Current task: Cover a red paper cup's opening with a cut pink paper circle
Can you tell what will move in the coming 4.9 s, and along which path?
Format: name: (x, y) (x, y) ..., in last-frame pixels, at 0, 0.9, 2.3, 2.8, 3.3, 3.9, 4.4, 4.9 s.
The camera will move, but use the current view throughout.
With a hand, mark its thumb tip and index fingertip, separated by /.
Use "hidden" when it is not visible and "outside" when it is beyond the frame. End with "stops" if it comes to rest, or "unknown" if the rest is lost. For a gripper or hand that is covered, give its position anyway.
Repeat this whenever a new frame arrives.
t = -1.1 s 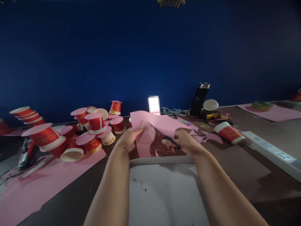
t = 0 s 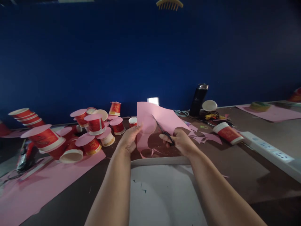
black-handled scissors: (165, 132) (166, 126) (156, 136) (158, 133) (180, 129) (175, 129) (172, 128) (160, 135)
pink paper sheet with traced circle: (155, 119) (162, 109) (156, 128) (166, 128) (167, 132) (168, 128) (161, 122) (153, 113)
small pink paper scrap: hidden hidden hidden (141, 128) (124, 140) stops
left hand: (144, 125)/(147, 124) (161, 129)/(159, 124) (146, 127)/(143, 128) (148, 126)/(145, 127) (148, 132)/(149, 128) (162, 130)/(156, 126) unknown
right hand: (160, 136)/(163, 140) (162, 128)/(161, 135) (153, 138)/(151, 145) (154, 136)/(152, 136) (177, 120)/(176, 122) (172, 123)/(171, 124) (167, 124)/(165, 124) (156, 137)/(153, 136)

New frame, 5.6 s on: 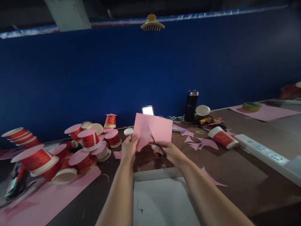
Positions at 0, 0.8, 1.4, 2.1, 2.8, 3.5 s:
left hand: (139, 134)/(139, 135) (140, 135)/(140, 135) (136, 132)/(138, 132) (148, 137)/(145, 137) stops
right hand: (152, 146)/(149, 143) (153, 146)/(150, 144) (153, 143)/(154, 146) stops

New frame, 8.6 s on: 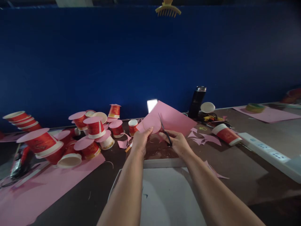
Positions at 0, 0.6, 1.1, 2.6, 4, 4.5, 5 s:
pink paper sheet with traced circle: (163, 119) (163, 120) (163, 119) (160, 120) (158, 121) (157, 121) (155, 122)

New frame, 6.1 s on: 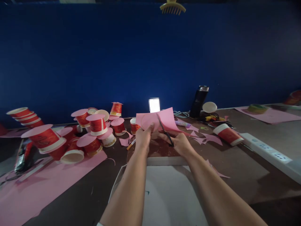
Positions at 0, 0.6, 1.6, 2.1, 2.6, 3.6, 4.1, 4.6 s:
pink paper sheet with traced circle: (158, 121) (156, 122) (155, 121) (154, 121) (154, 121) (153, 122) stops
right hand: (160, 135)/(159, 132) (159, 136)/(156, 133) (160, 134)/(158, 133) (159, 134)/(160, 138) (159, 136)/(158, 135) stops

